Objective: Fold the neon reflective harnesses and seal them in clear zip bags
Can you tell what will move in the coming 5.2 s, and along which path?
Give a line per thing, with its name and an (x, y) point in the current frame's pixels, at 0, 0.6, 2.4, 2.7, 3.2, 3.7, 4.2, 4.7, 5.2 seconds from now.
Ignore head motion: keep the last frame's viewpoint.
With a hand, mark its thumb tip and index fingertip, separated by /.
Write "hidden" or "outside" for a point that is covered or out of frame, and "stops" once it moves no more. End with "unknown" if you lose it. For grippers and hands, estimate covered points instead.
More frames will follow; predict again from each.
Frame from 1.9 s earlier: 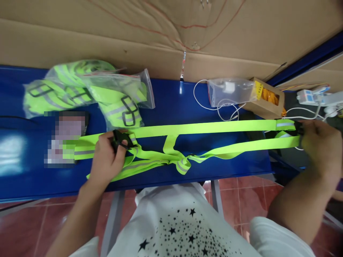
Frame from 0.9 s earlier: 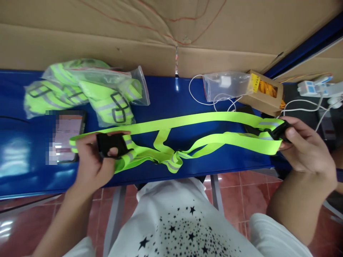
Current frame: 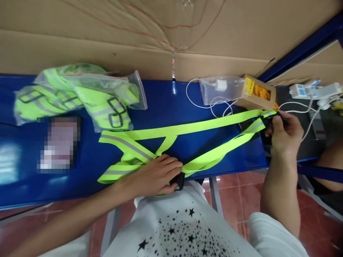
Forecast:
neon reflective harness: (171, 143) (169, 144) (175, 157) (174, 137) (175, 150) (176, 149) (173, 161) (167, 118) (158, 124)
left hand: (178, 182)/(181, 173) (169, 189)/(175, 184) (120, 159)/(116, 144) (191, 159)/(188, 151) (184, 152)/(181, 144) (184, 147)/(181, 140) (179, 170)/(180, 146) (186, 136)/(150, 29) (155, 85)/(144, 59)
right hand: (273, 118)/(278, 114) (278, 118)/(279, 109) (272, 117)/(288, 100) (208, 142)/(202, 108) (202, 140)/(196, 106) (197, 137)/(188, 108) (193, 189)/(176, 132) (187, 71)/(183, 76) (174, 80)/(177, 77)

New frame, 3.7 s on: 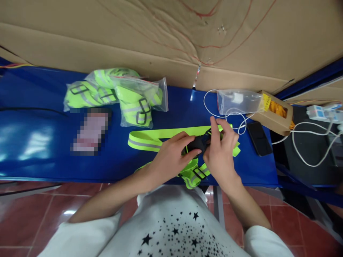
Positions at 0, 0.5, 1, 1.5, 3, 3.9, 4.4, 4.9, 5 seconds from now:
neon reflective harness: (193, 151) (196, 160) (203, 122) (191, 126) (182, 169) (184, 148) (183, 156) (182, 148) (180, 147)
left hand: (200, 150)/(198, 144) (203, 168)/(204, 147) (221, 138)/(209, 57) (196, 94)/(189, 73) (213, 150)/(221, 118) (209, 130)/(213, 120) (202, 135)/(215, 127) (215, 148)/(217, 148) (214, 139)/(217, 135)
right hand: (214, 143)/(213, 115) (209, 190)/(201, 134) (229, 87)/(221, 90) (213, 92)/(211, 89) (204, 116)/(202, 109) (212, 78)/(203, 89) (181, 112)/(180, 102) (200, 95)/(196, 100) (210, 83)/(187, 93)

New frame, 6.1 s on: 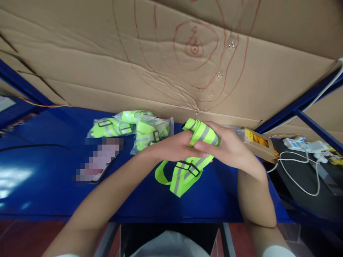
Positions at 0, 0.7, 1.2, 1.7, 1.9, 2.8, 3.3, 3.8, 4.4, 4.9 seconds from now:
neon reflective harness: (193, 153) (203, 141) (192, 153) (203, 144) (205, 142) (195, 142) (199, 140) (201, 127) (191, 126) (193, 121)
left hand: (211, 159)/(214, 157) (209, 159)/(211, 160) (208, 160)/(211, 156) (214, 167)/(211, 160) (208, 169)/(209, 159) (202, 165)/(206, 156) (208, 161)/(208, 151) (205, 141)/(197, 137) (203, 145)/(207, 121) (205, 136)/(204, 123)
right hand: (196, 140)/(194, 133) (211, 120)/(206, 117) (191, 145)/(192, 140) (201, 129)/(204, 116) (210, 123)/(209, 123) (205, 118)/(200, 119) (194, 144)/(193, 117) (207, 119)/(204, 124) (206, 112)/(190, 113) (198, 130)/(189, 112)

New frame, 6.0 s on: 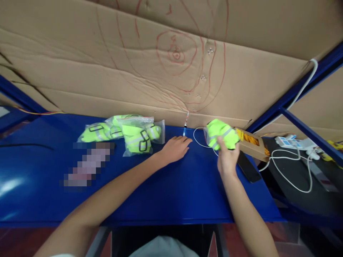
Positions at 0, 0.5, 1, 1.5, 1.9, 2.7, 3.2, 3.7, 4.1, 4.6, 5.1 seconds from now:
neon reflective harness: (222, 134) (236, 133) (212, 139) (212, 139) (200, 148) (193, 158) (191, 162) (189, 165) (191, 165) (188, 163) (158, 165)
clear zip bag: (206, 135) (204, 132) (180, 154) (174, 151) (158, 153) (149, 163) (152, 160) (149, 162) (152, 164) (142, 167) (140, 169)
left hand: (189, 147)/(193, 143) (204, 139)/(202, 140) (189, 178)/(203, 152) (190, 170)/(196, 140) (189, 164)/(185, 133) (190, 172)/(194, 144) (188, 175)/(189, 142) (190, 176)/(183, 156) (194, 176)/(186, 157) (190, 171)/(185, 156) (189, 164)/(200, 148)
right hand: (219, 138)/(228, 133) (234, 135)/(243, 130) (211, 139)/(215, 134) (213, 138)/(215, 133) (202, 149)/(202, 141) (187, 164)/(192, 150) (189, 168)/(193, 157) (189, 161)/(186, 156) (188, 165)/(188, 155) (182, 164)/(185, 158) (182, 161)/(187, 164)

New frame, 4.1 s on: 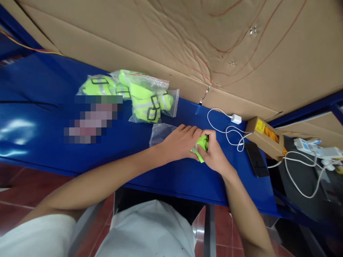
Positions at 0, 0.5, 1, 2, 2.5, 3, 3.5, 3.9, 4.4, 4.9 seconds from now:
neon reflective harness: (202, 146) (201, 144) (166, 139) (163, 156) (172, 159) (174, 158) (175, 152) (177, 157) (176, 159) (177, 162)
clear zip bag: (165, 136) (163, 134) (165, 138) (165, 154) (172, 154) (176, 153) (176, 147) (178, 152) (177, 154) (177, 158)
left hand: (201, 158)/(197, 137) (199, 152)/(198, 135) (201, 145)/(219, 131) (189, 147)/(181, 144) (188, 138)/(191, 139) (186, 127)/(191, 135) (181, 116)/(190, 124) (182, 126)/(190, 130) (182, 129)/(189, 133) (184, 132)/(192, 137)
right hand: (198, 146)/(200, 135) (194, 144)/(198, 138) (194, 141)/(197, 145) (187, 157)/(182, 143) (197, 146)/(196, 145) (200, 141)/(197, 139) (205, 136)/(204, 137) (203, 136)/(204, 141) (200, 137)/(201, 142) (196, 142)/(199, 146)

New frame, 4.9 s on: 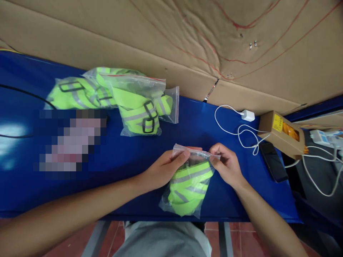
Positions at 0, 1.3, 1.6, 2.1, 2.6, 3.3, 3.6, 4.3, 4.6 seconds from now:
neon reflective harness: (189, 187) (189, 193) (190, 194) (189, 194) (187, 195) (186, 197) (186, 197) (184, 201) (184, 202)
clear zip bag: (189, 181) (188, 188) (189, 189) (188, 189) (186, 189) (185, 192) (185, 192) (183, 196) (182, 197)
left hand: (195, 151)/(203, 150) (191, 153)/(198, 157) (192, 155)/(196, 161) (189, 152)/(194, 156) (192, 154)/(196, 158) (195, 161)/(195, 159) (194, 160)/(195, 161) (195, 162)/(193, 163) (195, 166)/(193, 166)
right hand: (208, 155)/(212, 159) (203, 161)/(206, 164) (200, 163)/(201, 164) (201, 161)/(201, 163) (201, 162)/(201, 163) (200, 163)/(199, 163) (200, 163)/(199, 164) (197, 167)/(197, 167) (197, 167)/(198, 170)

